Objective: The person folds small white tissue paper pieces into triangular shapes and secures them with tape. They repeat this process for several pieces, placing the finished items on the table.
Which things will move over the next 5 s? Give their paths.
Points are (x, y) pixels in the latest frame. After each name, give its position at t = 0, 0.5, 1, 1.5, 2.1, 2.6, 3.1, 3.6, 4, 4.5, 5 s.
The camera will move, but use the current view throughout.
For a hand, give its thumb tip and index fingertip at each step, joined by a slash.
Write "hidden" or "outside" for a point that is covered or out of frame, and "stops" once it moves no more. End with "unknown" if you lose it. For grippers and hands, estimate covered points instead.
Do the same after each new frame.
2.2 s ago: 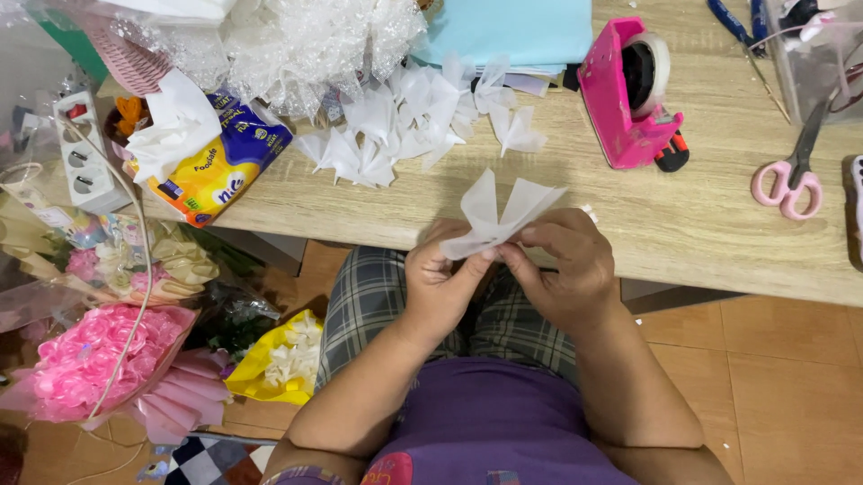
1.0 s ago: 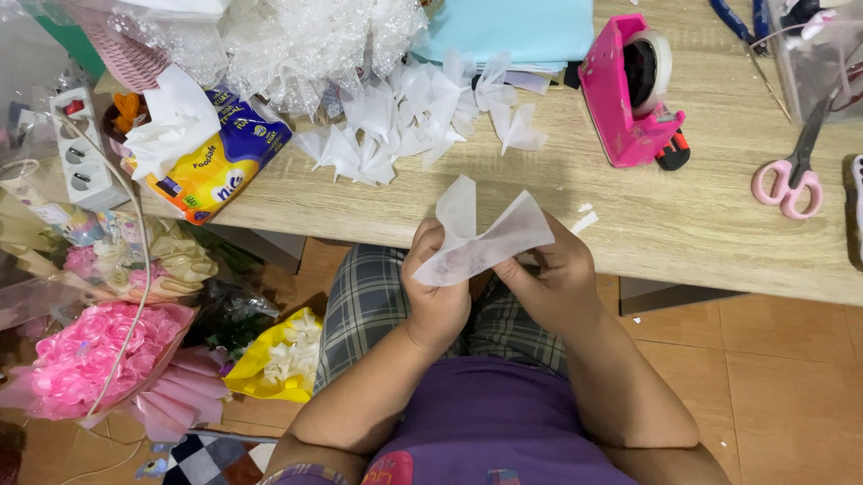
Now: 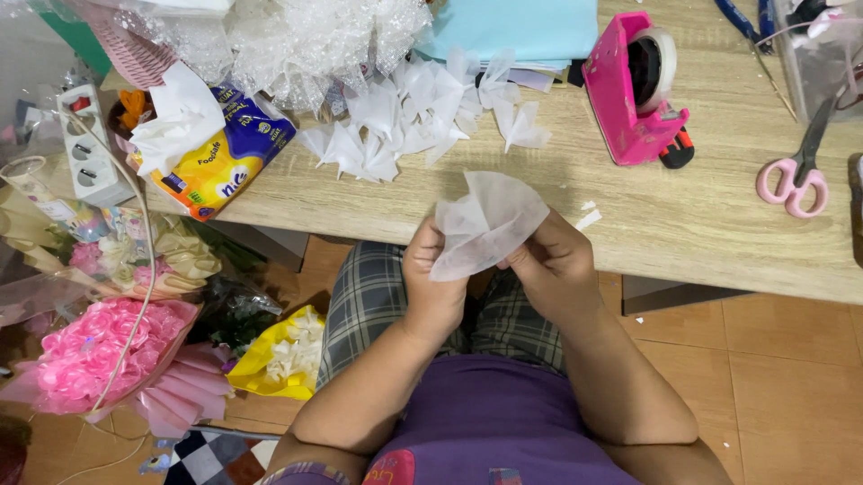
folded white tissue paper piece: (488, 225) (490, 223) (489, 221) (464, 204) (458, 197) (461, 195) (459, 197) (466, 193) (463, 193) (452, 186) (463, 200)
pink tape dispenser: (634, 90) (634, 90) (634, 90) (634, 90) (621, 84) (625, 78) (632, 69) (634, 66) (633, 68) (624, 69) (624, 69)
left hand: (489, 234)/(473, 219) (487, 236)/(482, 222) (493, 233)/(490, 219) (471, 225)/(469, 210) (467, 222)/(463, 206) (469, 222)/(466, 202) (467, 224)/(464, 210) (471, 221)/(470, 215) (471, 222)/(468, 213) (459, 211)/(456, 211) (474, 222)/(467, 215)
right hand: (504, 234)/(500, 239) (497, 237)/(502, 232) (494, 234)/(518, 207) (679, 107)/(681, 117) (691, 104)/(687, 120) (690, 116)/(695, 123) (683, 112)/(682, 124) (671, 127)/(675, 129) (668, 124)/(668, 127) (573, 157)/(572, 168) (483, 217)/(490, 217)

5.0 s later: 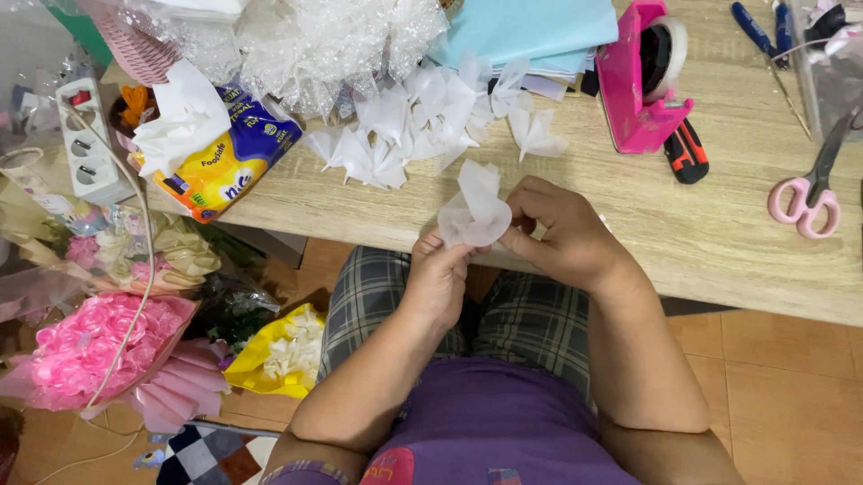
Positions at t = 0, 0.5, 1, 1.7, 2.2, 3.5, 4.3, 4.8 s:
folded white tissue paper piece: (473, 209) (477, 232) (492, 234) (502, 236) (485, 227) (501, 200) (508, 227) (480, 197)
left hand: (483, 231)/(476, 224) (492, 250)/(487, 231) (493, 250)/(479, 229) (501, 252)/(501, 236) (488, 245)/(487, 223) (495, 238)/(491, 230) (481, 247)/(483, 262) (464, 225)/(476, 239)
right hand: (493, 228)/(501, 227) (488, 238)/(496, 192) (493, 245)/(503, 240) (499, 239)/(511, 227) (494, 243)/(503, 233) (497, 234)/(515, 208) (492, 264)/(537, 184) (486, 240)/(492, 221)

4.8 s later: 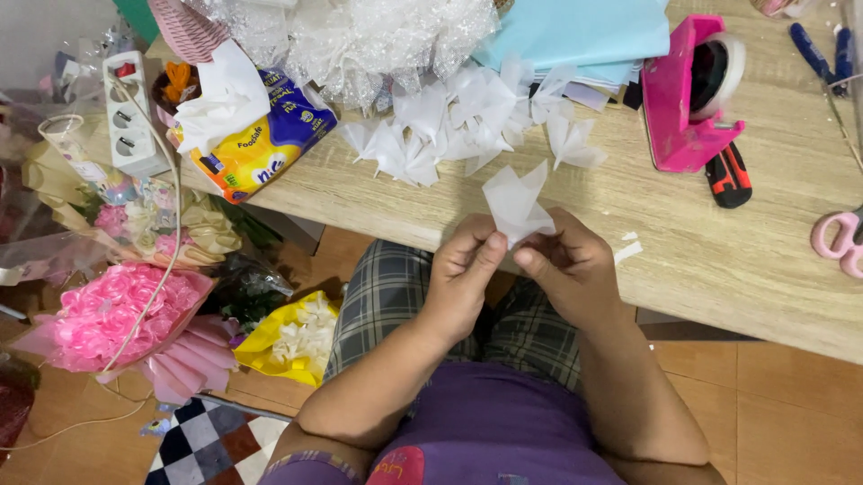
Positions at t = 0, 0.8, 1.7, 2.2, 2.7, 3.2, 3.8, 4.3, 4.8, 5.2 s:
folded white tissue paper piece: (516, 203) (564, 237) (562, 253) (572, 241) (539, 225) (528, 224) (508, 223) (498, 227) stops
left hand: (499, 231)/(510, 246) (515, 248)/(526, 235) (561, 315)/(562, 264) (567, 326)/(547, 292) (536, 261)/(524, 267) (515, 242)/(510, 238) (502, 237)/(489, 243) (491, 230)/(474, 249) (476, 230)/(465, 250) (483, 241)/(476, 270)
right hand: (517, 247)/(525, 229) (534, 233)/(554, 201) (532, 261)/(602, 168) (526, 287)/(606, 168) (553, 283)/(603, 235) (524, 279)/(566, 278) (525, 263)/(535, 261) (511, 274)/(514, 283) (513, 279)/(533, 249) (500, 278)/(542, 235)

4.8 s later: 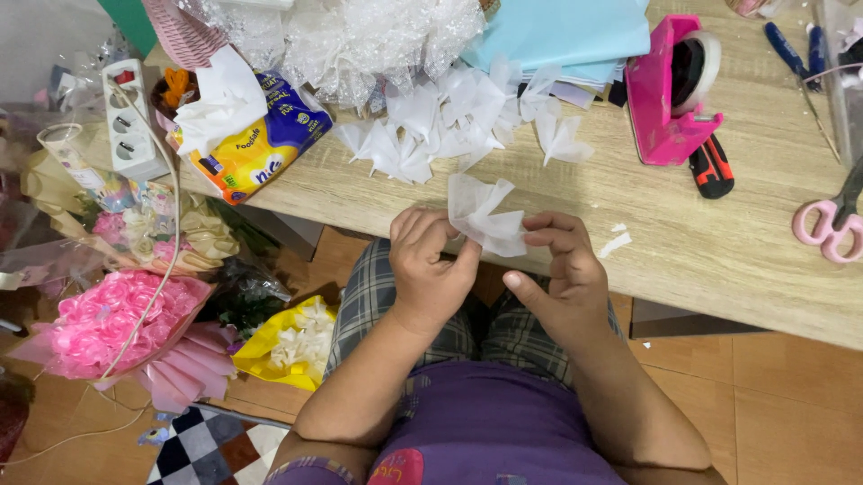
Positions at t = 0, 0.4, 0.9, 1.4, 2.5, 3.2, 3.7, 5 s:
folded white tissue paper piece: (483, 216) (487, 219) (507, 216) (507, 220) (618, 66) hidden hidden hidden
bunch of folded white tissue pieces: (452, 120) (452, 120) (452, 120) (452, 120) (452, 120) (477, 104) (471, 109) (479, 109)
left hand: (471, 223)/(461, 243) (478, 231)/(472, 259) (490, 255)/(492, 250) (478, 253)/(476, 254) (417, 154)/(384, 124) (403, 117)/(365, 107) (438, 129)/(385, 99) (490, 135)/(436, 88)
right hand: (508, 270)/(526, 240) (496, 270)/(535, 227) (512, 266)/(545, 213) (494, 259)/(544, 190) (596, 96)/(655, 41) (536, 146)/(586, 55) (485, 147)/(525, 58) (471, 169)/(505, 80)

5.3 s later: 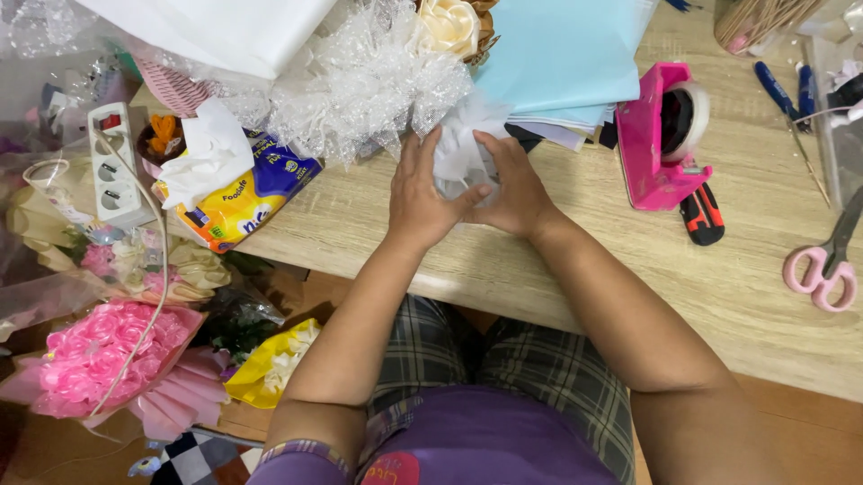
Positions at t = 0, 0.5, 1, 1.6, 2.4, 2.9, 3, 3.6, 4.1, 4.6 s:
bunch of folded white tissue pieces: (465, 155) (477, 151) (482, 163) (480, 165) (473, 178) (473, 177) (476, 177) (479, 172) (426, 193) (197, 251)
left hand: (490, 191)/(437, 130) (501, 188)/(462, 122) (476, 169)/(464, 155) (479, 174)/(468, 165) (471, 177)/(449, 141) (502, 226)/(462, 154) (501, 232)/(464, 157) (488, 180)/(469, 158) (435, 204)/(415, 178) (225, 257)/(192, 241)
right hand: (456, 220)/(478, 132) (457, 230)/(465, 156) (466, 211)/(499, 132) (463, 201)/(501, 94) (470, 242)/(473, 143) (467, 228)/(473, 162) (471, 221)/(473, 164) (468, 201)/(478, 168) (410, 213)/(426, 192) (213, 270)/(212, 243)

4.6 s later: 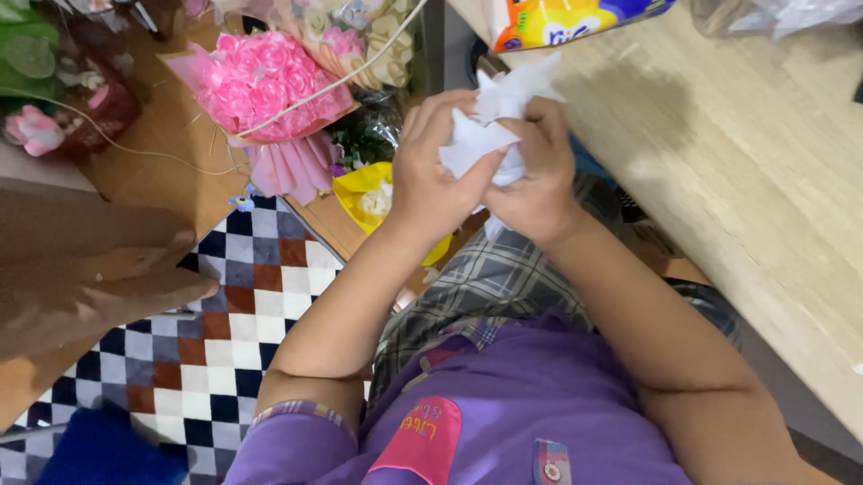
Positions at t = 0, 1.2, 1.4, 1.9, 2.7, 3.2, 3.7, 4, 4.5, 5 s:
bunch of folded white tissue pieces: (494, 132) (364, 236) (368, 239) (373, 247) (363, 251) (363, 251) hidden hidden hidden hidden
yellow plastic bag of white pieces: (374, 199) (374, 199) (374, 199) (374, 199) (348, 226) (360, 240) (370, 254) (375, 261) (383, 251) (409, 229)
left hand: (499, 150)/(478, 115) (372, 235)/(366, 249) (372, 235)/(364, 250) (374, 245)/(354, 260) (330, 286)/(312, 301) (348, 280)/(329, 297) (342, 276)/(342, 284) (343, 282)/(344, 290) (354, 270)/(356, 277) (353, 260)/(352, 268)
right hand: (472, 159)/(500, 126) (382, 262)/(387, 251) (386, 268)/(391, 254) (388, 273)/(398, 254) (388, 263)/(394, 247) (405, 248)/(410, 244) (435, 285)/(441, 280) (421, 280)/(422, 278) (413, 251)/(423, 237) (454, 231)/(480, 214)

